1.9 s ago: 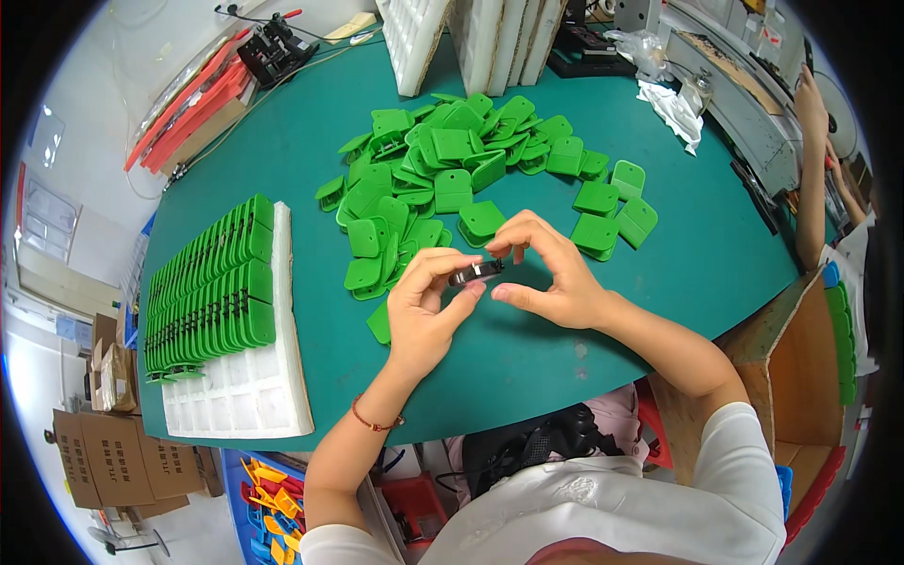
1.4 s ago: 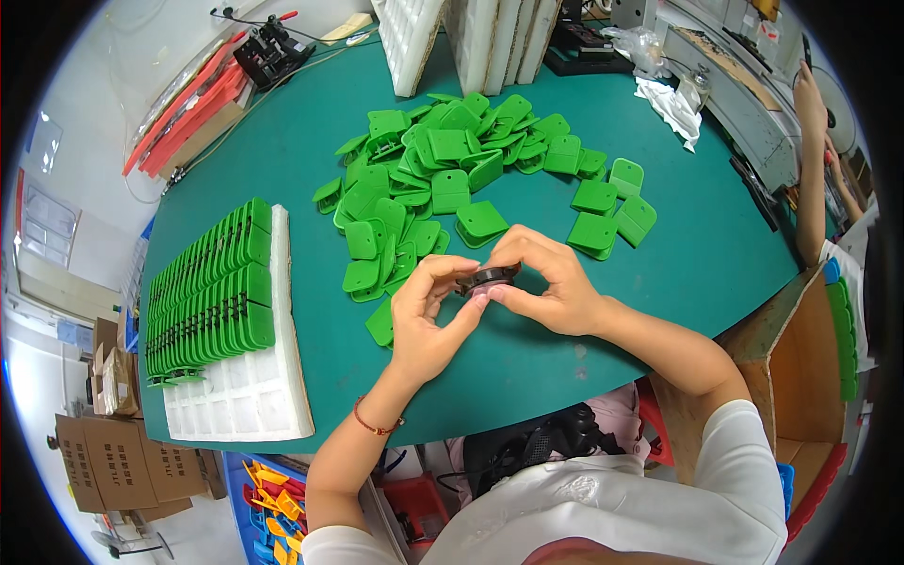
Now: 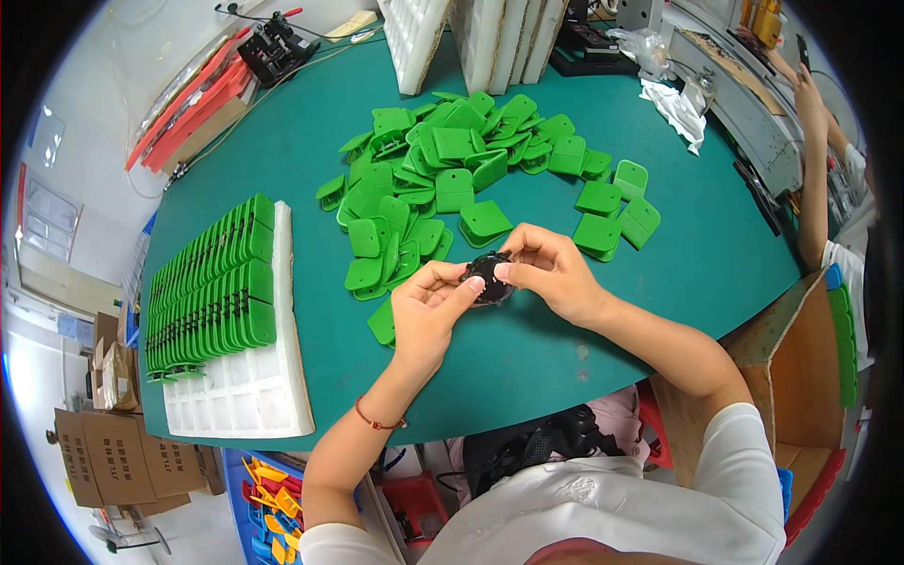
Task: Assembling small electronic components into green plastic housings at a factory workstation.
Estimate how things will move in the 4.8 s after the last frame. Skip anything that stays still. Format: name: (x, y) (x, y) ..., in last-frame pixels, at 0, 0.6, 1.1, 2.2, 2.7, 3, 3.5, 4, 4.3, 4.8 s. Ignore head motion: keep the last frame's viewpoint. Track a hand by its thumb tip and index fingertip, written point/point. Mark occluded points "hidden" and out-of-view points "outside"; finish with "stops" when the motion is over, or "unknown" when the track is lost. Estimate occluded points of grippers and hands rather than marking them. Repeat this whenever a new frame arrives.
round black smartwatch body: (489, 278) (490, 281) (491, 284) (493, 287) (472, 265) (445, 257) (451, 261) (464, 264) (455, 266) (465, 261)
green plastic clip: (597, 236) (597, 236) (597, 236) (597, 236) (590, 240) (585, 242) (534, 235) (504, 265) (499, 272) (467, 309)
green plastic clip: (484, 222) (484, 222) (484, 222) (484, 222) (484, 222) (484, 222) (484, 222) (484, 222) (484, 222) (503, 218)
left hand: (475, 283)/(472, 273) (472, 288)/(470, 276) (472, 288)/(469, 280) (472, 290)/(469, 286) (446, 261)/(455, 256) (434, 264)/(443, 244) (448, 269)/(436, 255) (465, 277)/(456, 262) (462, 282)/(447, 260) (457, 268)/(468, 238)
right hand: (502, 270)/(504, 266) (502, 273)/(507, 270) (503, 277)/(505, 271) (504, 275)/(503, 276) (524, 249)/(534, 212) (589, 275)/(582, 226) (543, 224)/(533, 226) (524, 241)/(509, 238) (531, 217)/(483, 224) (518, 227)/(518, 203)

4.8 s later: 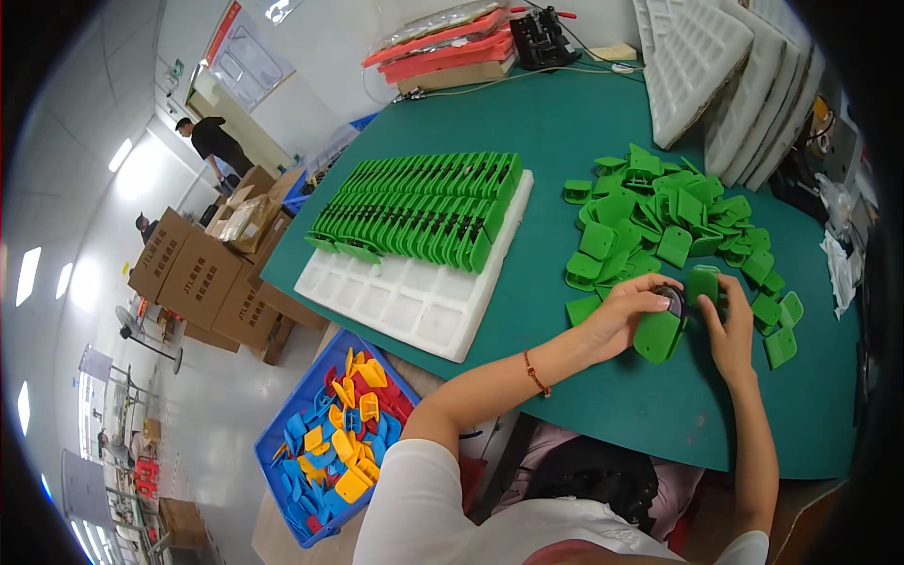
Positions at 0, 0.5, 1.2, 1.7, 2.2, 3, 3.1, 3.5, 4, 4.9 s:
round black smartwatch body: (670, 301) (680, 317) hidden hidden hidden hidden hidden hidden hidden hidden
green plastic clip: (657, 335) (661, 344) (670, 343) (660, 329) (392, 248) hidden hidden hidden hidden (436, 257)
green plastic clip: (702, 287) (715, 296) (695, 317) (695, 298) (420, 235) hidden hidden hidden hidden (460, 268)
round black smartwatch body: hidden hidden hidden (828, 385) (828, 385) (828, 385) (828, 385) (828, 385) (823, 380) (695, 311)
left hand: (664, 302)/(678, 285) (671, 322)/(678, 304) (676, 339)/(673, 306) (678, 321)/(670, 289) (406, 254)/(391, 236) (427, 254)/(461, 205) (507, 268)/(554, 196) (786, 416)/(820, 364) (810, 393)/(825, 353) (682, 345)/(688, 290)
right hand: (707, 300)/(715, 282) (721, 290)/(721, 282) (709, 303)/(709, 311) (735, 295)/(708, 278) (724, 284)/(703, 278) (689, 304)/(690, 288) (682, 307)/(686, 290) (664, 318)/(675, 290) (664, 317)/(672, 289) (709, 291)/(697, 302)

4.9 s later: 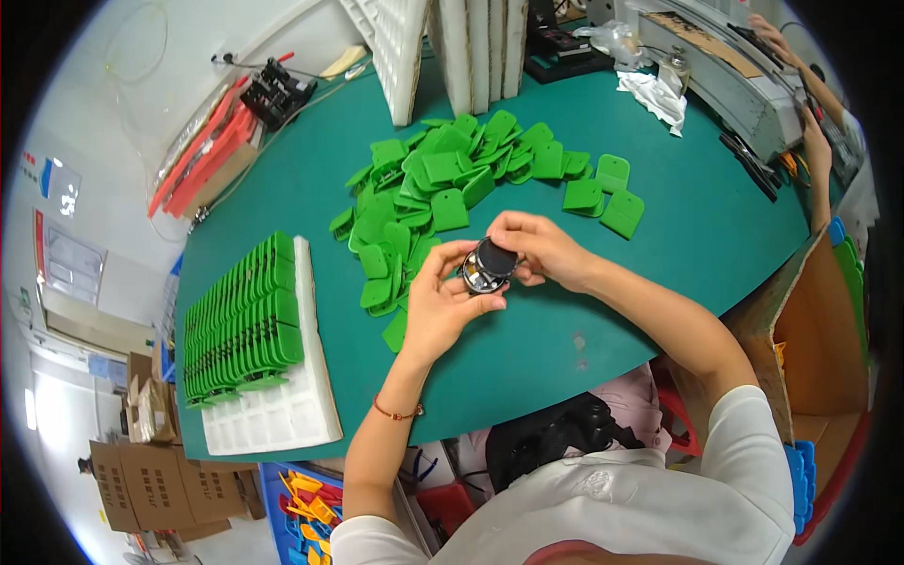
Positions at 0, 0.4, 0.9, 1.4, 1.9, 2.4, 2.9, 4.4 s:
left hand: (503, 301)/(475, 247) (495, 294)/(472, 237) (474, 270)/(467, 232) (456, 259)/(470, 232) unknown
right hand: (496, 233)/(496, 248) (506, 234)/(508, 237) (506, 247)/(511, 240) (504, 249)/(513, 244) (504, 251)/(514, 249) (504, 252)/(514, 249) (503, 254)/(512, 250) (499, 268)/(507, 252)

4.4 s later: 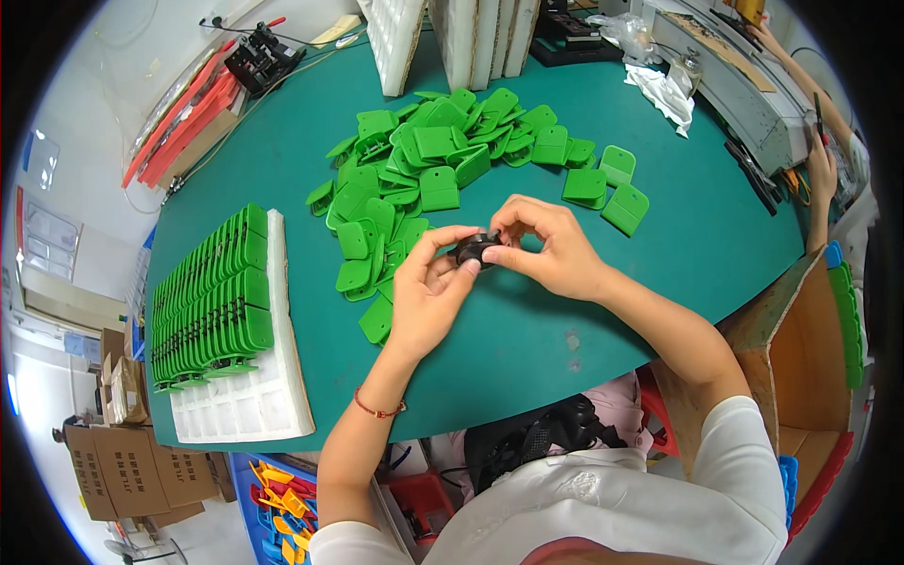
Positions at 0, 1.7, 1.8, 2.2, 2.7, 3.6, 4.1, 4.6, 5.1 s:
round black smartwatch body: (477, 250) (483, 262) (483, 262) (486, 267) stops
left hand: (477, 267)/(473, 233) (477, 267)/(473, 254) (477, 268)/(473, 255) (476, 270)/(472, 260) stops

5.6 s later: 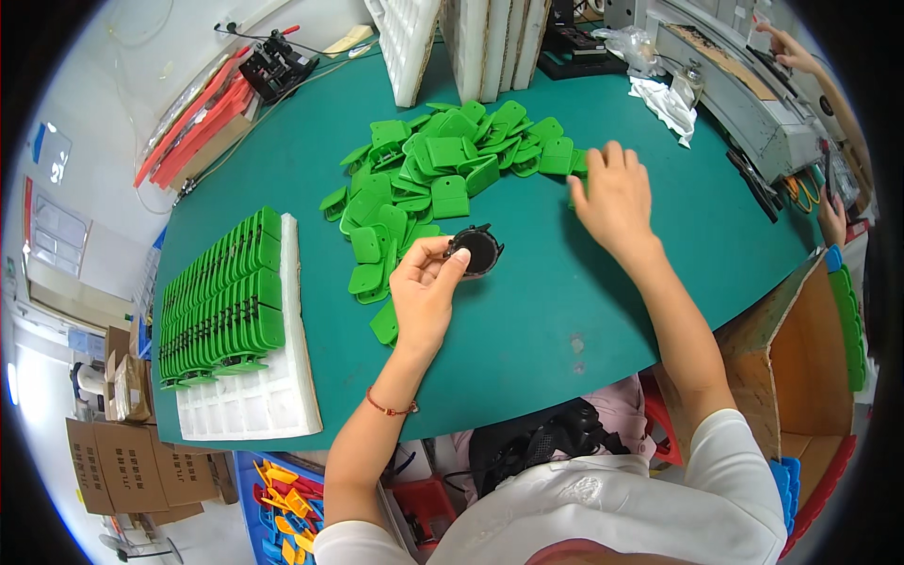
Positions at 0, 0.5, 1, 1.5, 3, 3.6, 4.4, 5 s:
round black smartwatch body: (475, 251) (457, 243) (469, 246) (470, 254) hidden hidden hidden hidden
green plastic clip: (578, 195) (521, 229) (505, 240) (473, 288) (481, 282) (141, 394) (178, 416) (176, 427)
green plastic clip: (621, 176) (621, 176) (621, 176) (614, 175) (497, 226) (147, 371) (178, 394) (173, 401)
left hand: (464, 254)/(462, 242) (453, 248)/(455, 233) (471, 258)/(461, 238) (465, 255)/(465, 229) (494, 264)/(477, 234) (154, 383)/(143, 379) (181, 404)/(169, 404) (349, 246)/(332, 172)
right hand: (576, 184)/(593, 170) (525, 227)/(526, 203) (519, 242)/(514, 216) (617, 170)/(626, 157) (514, 219)/(501, 193) (548, 182)/(518, 181) (541, 185)/(520, 186) (496, 225)/(490, 219)

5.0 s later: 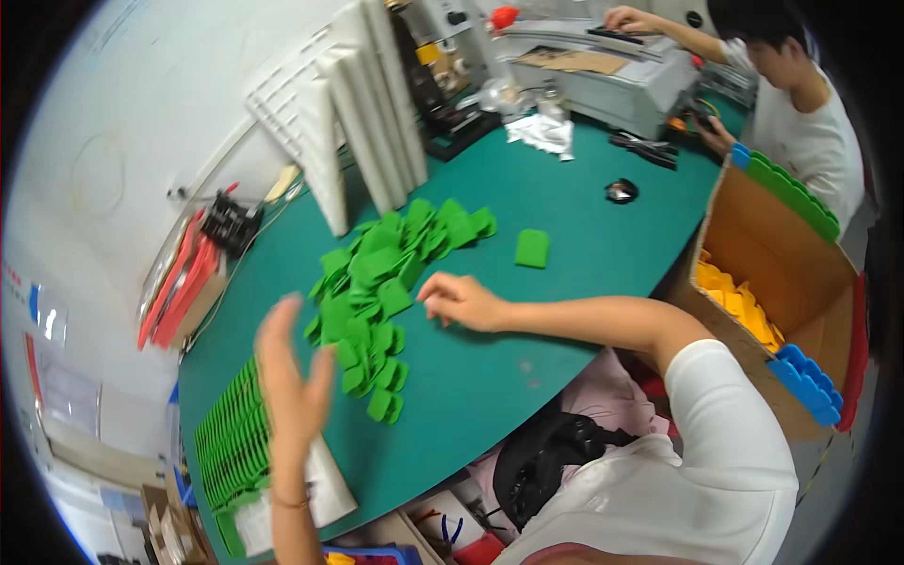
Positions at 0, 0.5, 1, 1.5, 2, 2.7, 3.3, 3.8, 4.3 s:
round black smartwatch body: (621, 191) (620, 194) (528, 227) (400, 349) (413, 347) (418, 335) stops
left hand: (320, 356)/(291, 311) (620, 215)/(590, 175) (547, 247)/(526, 211) (419, 355)/(378, 323) (438, 357)/(399, 328) (407, 345)/(412, 324) unknown
right hand: (429, 305)/(425, 302) (421, 316)/(415, 304) (423, 321)/(414, 306) (428, 339)/(429, 333) (438, 335)/(433, 326) (439, 324)/(446, 318) stops

